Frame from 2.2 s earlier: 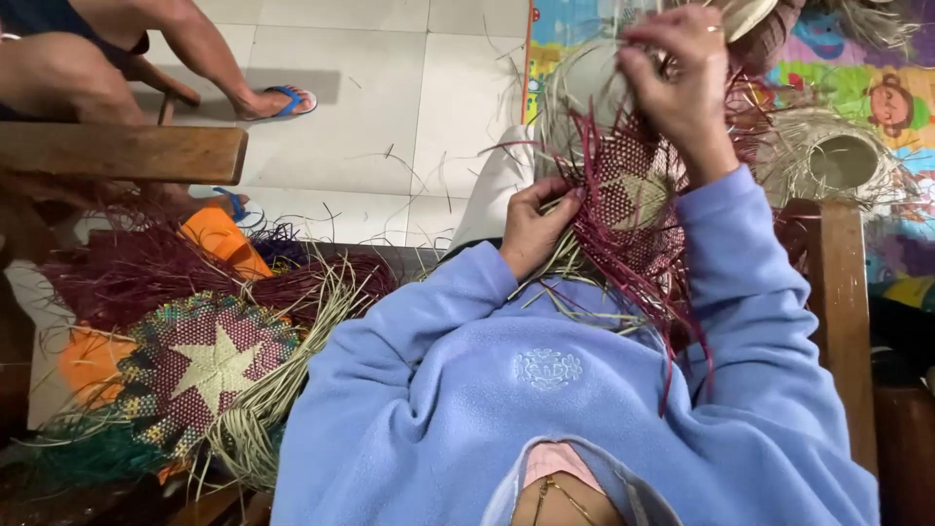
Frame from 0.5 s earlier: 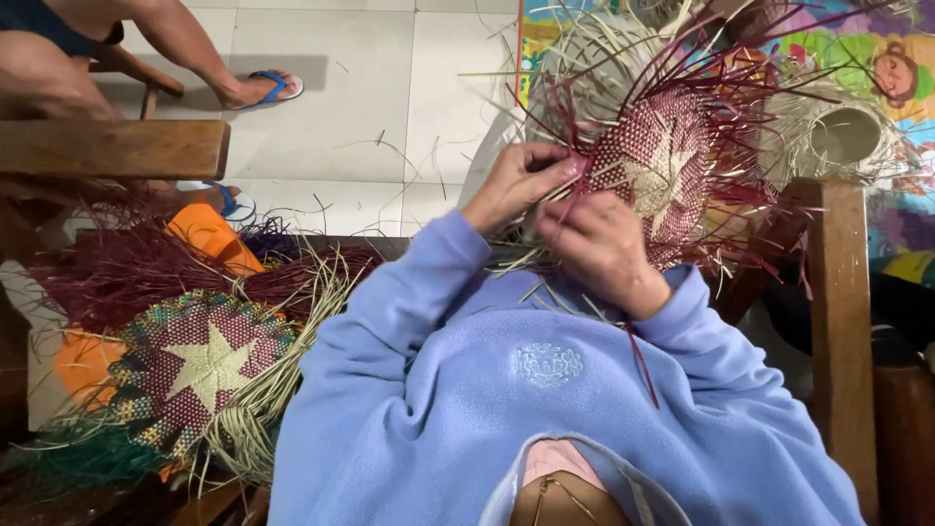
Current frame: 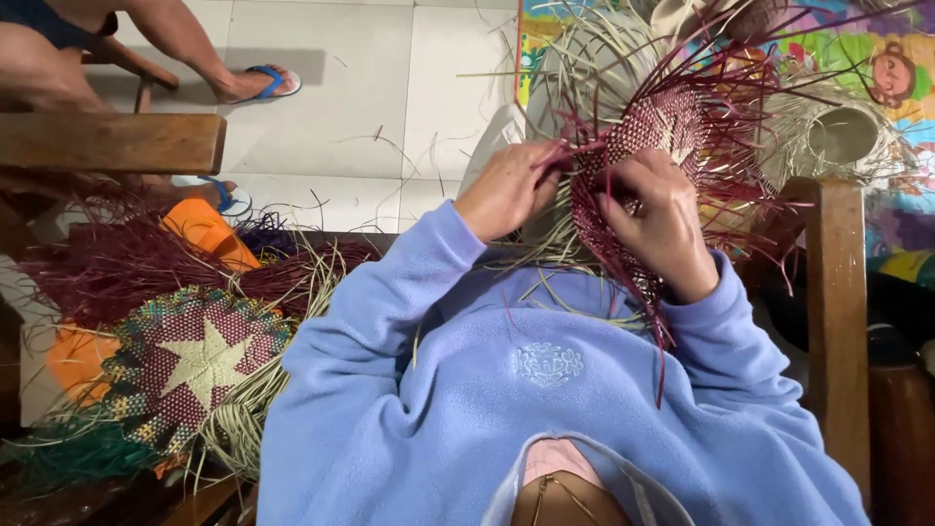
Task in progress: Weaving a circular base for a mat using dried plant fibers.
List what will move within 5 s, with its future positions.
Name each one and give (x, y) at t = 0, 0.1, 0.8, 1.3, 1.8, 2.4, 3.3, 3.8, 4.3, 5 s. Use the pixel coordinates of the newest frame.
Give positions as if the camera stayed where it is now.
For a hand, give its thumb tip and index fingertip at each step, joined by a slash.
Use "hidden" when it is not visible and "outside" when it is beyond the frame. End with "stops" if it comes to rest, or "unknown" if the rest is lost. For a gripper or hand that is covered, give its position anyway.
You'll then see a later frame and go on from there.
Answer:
left hand: (559, 175)/(564, 172) (561, 178)/(564, 165) (573, 176)/(572, 176) (572, 176)/(571, 173) (574, 178)/(574, 172) (575, 168)/(572, 168) (579, 174)/(581, 166) (589, 176)/(582, 164) (583, 170)/(583, 165) (582, 171)/(577, 161)
right hand: (597, 195)/(607, 177) (599, 195)/(608, 176) (640, 200)/(579, 186) (597, 198)/(594, 170) (588, 170)/(595, 162) (592, 173)/(596, 169) (591, 163)/(600, 162) (592, 151)/(591, 148) (589, 159)/(590, 147) (596, 204)/(593, 190)

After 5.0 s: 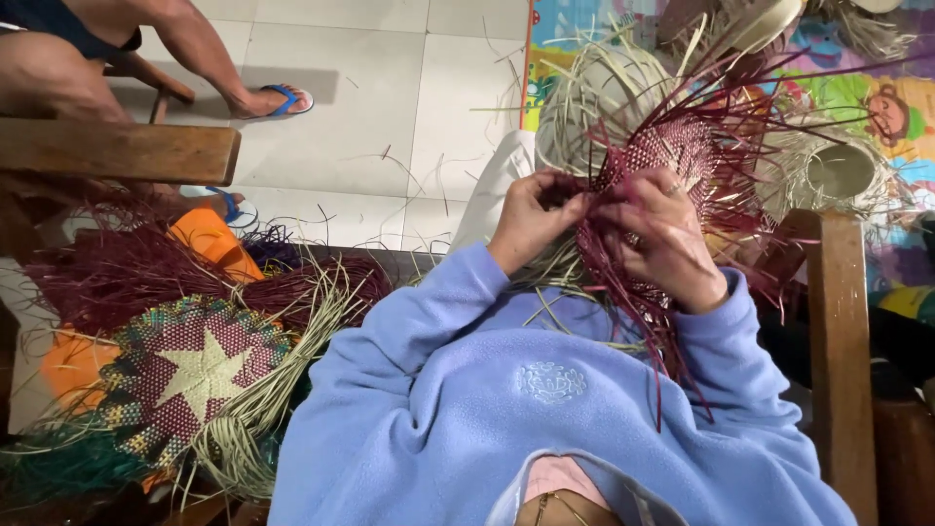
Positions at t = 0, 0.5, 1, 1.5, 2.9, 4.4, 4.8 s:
left hand: (588, 197)/(583, 188) (587, 207)/(588, 191) (591, 201)/(584, 195) (575, 208)/(569, 208) (587, 203)/(587, 192) (596, 203)/(589, 192) (593, 212)/(579, 193)
right hand: (601, 229)/(599, 216) (599, 199)/(606, 195) (543, 279)/(517, 275) (594, 227)/(598, 205) (595, 187)/(598, 181) (613, 285)/(612, 271) (622, 227)/(624, 214)

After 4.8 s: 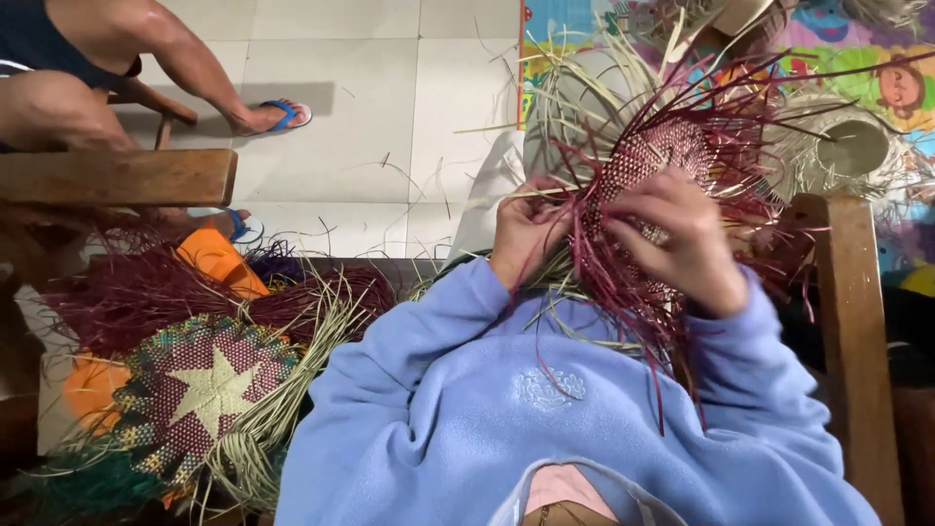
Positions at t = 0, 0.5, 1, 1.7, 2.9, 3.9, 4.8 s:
left hand: (583, 211)/(569, 193) (580, 205)/(580, 196) (589, 206)/(590, 189) (563, 202)/(568, 203) (576, 209)/(567, 203) (573, 214)/(574, 196) (609, 197)/(608, 177)
right hand: (606, 227)/(608, 214) (595, 204)/(592, 192) (524, 287)/(516, 285) (594, 228)/(595, 199) (574, 191)/(578, 186) (586, 191)/(581, 179) (493, 284)/(482, 240)

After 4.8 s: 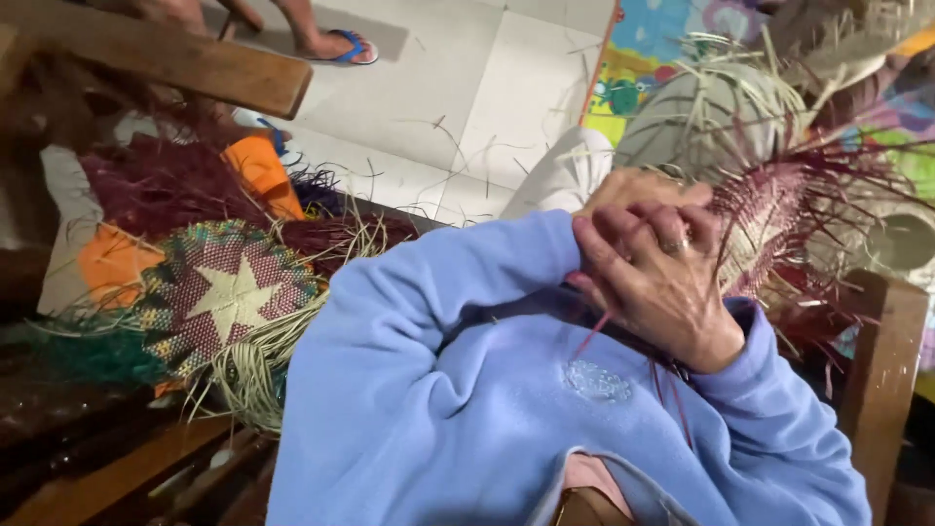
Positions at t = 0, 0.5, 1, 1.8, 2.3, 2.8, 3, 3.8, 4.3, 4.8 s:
maroon woven mat base with cream star and loose fibers: (754, 226) (722, 255) stops
left hand: (692, 219)/(696, 199) (703, 195)/(703, 194) (697, 187)/(697, 192) (700, 188)/(700, 196) (706, 191)/(691, 197) (706, 191)/(689, 198) (701, 192)/(693, 197) (692, 190)/(696, 192) (701, 192)/(691, 200) (727, 198)/(679, 216)
right hand: (573, 272)/(576, 226) (492, 304)/(485, 268) (523, 313)/(498, 276) (518, 313)/(501, 274) (510, 321)/(502, 271) (509, 324)/(501, 273) (509, 325)/(501, 273) (511, 320)/(501, 272) (510, 326)/(504, 270) (524, 333)/(506, 267)

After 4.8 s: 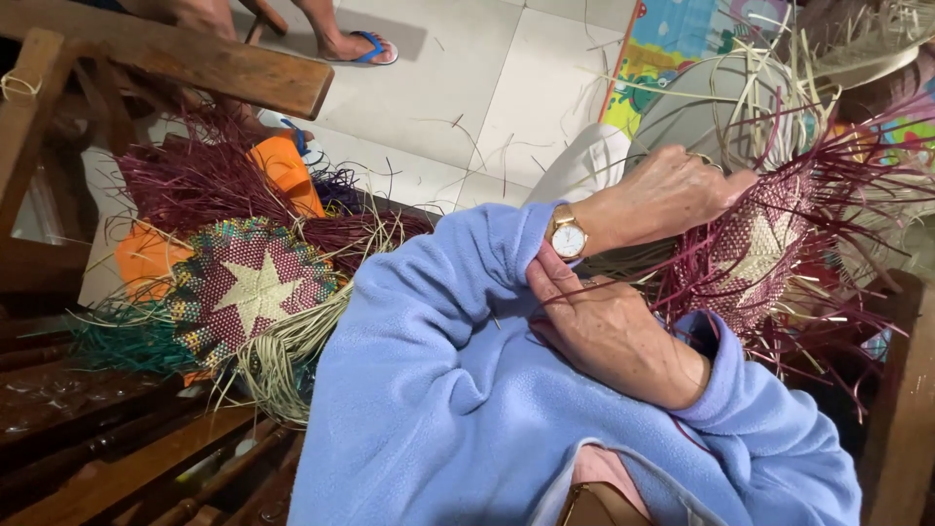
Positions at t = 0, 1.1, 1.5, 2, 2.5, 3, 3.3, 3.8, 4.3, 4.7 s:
maroon woven mat base with cream star and loose fibers: (751, 254) (763, 218) (768, 207) (768, 207) (777, 207) (775, 231) (771, 236) (779, 230) (772, 219) (771, 216)
left hand: (758, 193)/(706, 210) (699, 187)/(686, 181) (686, 188)/(682, 191) (675, 202)/(667, 190) (681, 212)/(681, 198) (683, 198)/(673, 201) (677, 216)/(674, 201) (680, 199)/(667, 187) (671, 202)/(663, 206) (675, 211)/(667, 213)
right hand: (542, 326)/(525, 259) (775, 276)/(791, 273) (676, 229)/(687, 211) (691, 226)/(701, 198) (703, 209)/(704, 188) (646, 251)/(639, 241) (620, 260)/(613, 245) (633, 290)/(622, 260) (700, 237)/(706, 210) (701, 201)/(701, 200)

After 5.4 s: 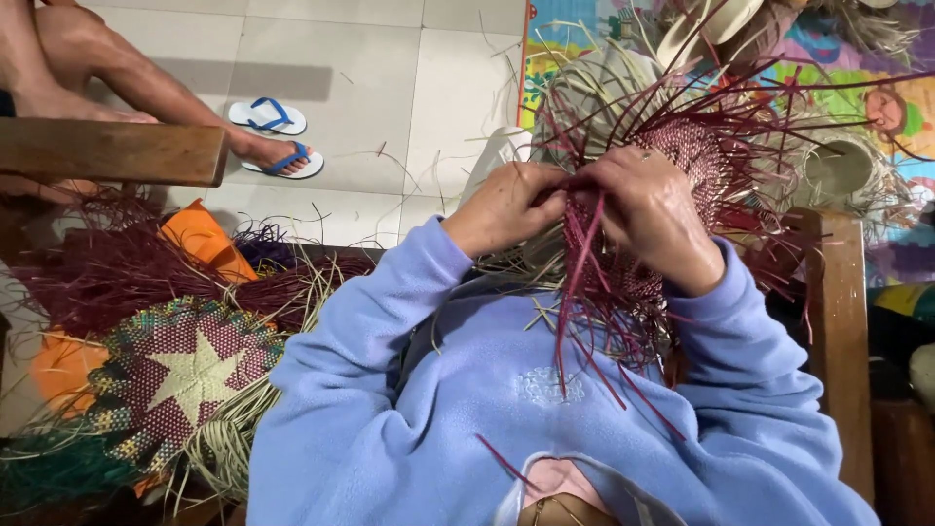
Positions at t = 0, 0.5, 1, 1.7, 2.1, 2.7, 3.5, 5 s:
left hand: (570, 197)/(560, 203) (566, 190)/(563, 184) (576, 193)/(579, 189) (574, 194)/(577, 185) (584, 197)/(576, 192) (574, 187)/(576, 179) (581, 169)/(571, 171) (595, 204)/(588, 192)
right hand: (580, 194)/(578, 184) (577, 187)/(578, 183) (580, 211)/(582, 209) (587, 191)/(591, 188) (590, 166)/(582, 162) (592, 189)/(593, 177) (568, 354)/(594, 313) (609, 208)/(603, 187)

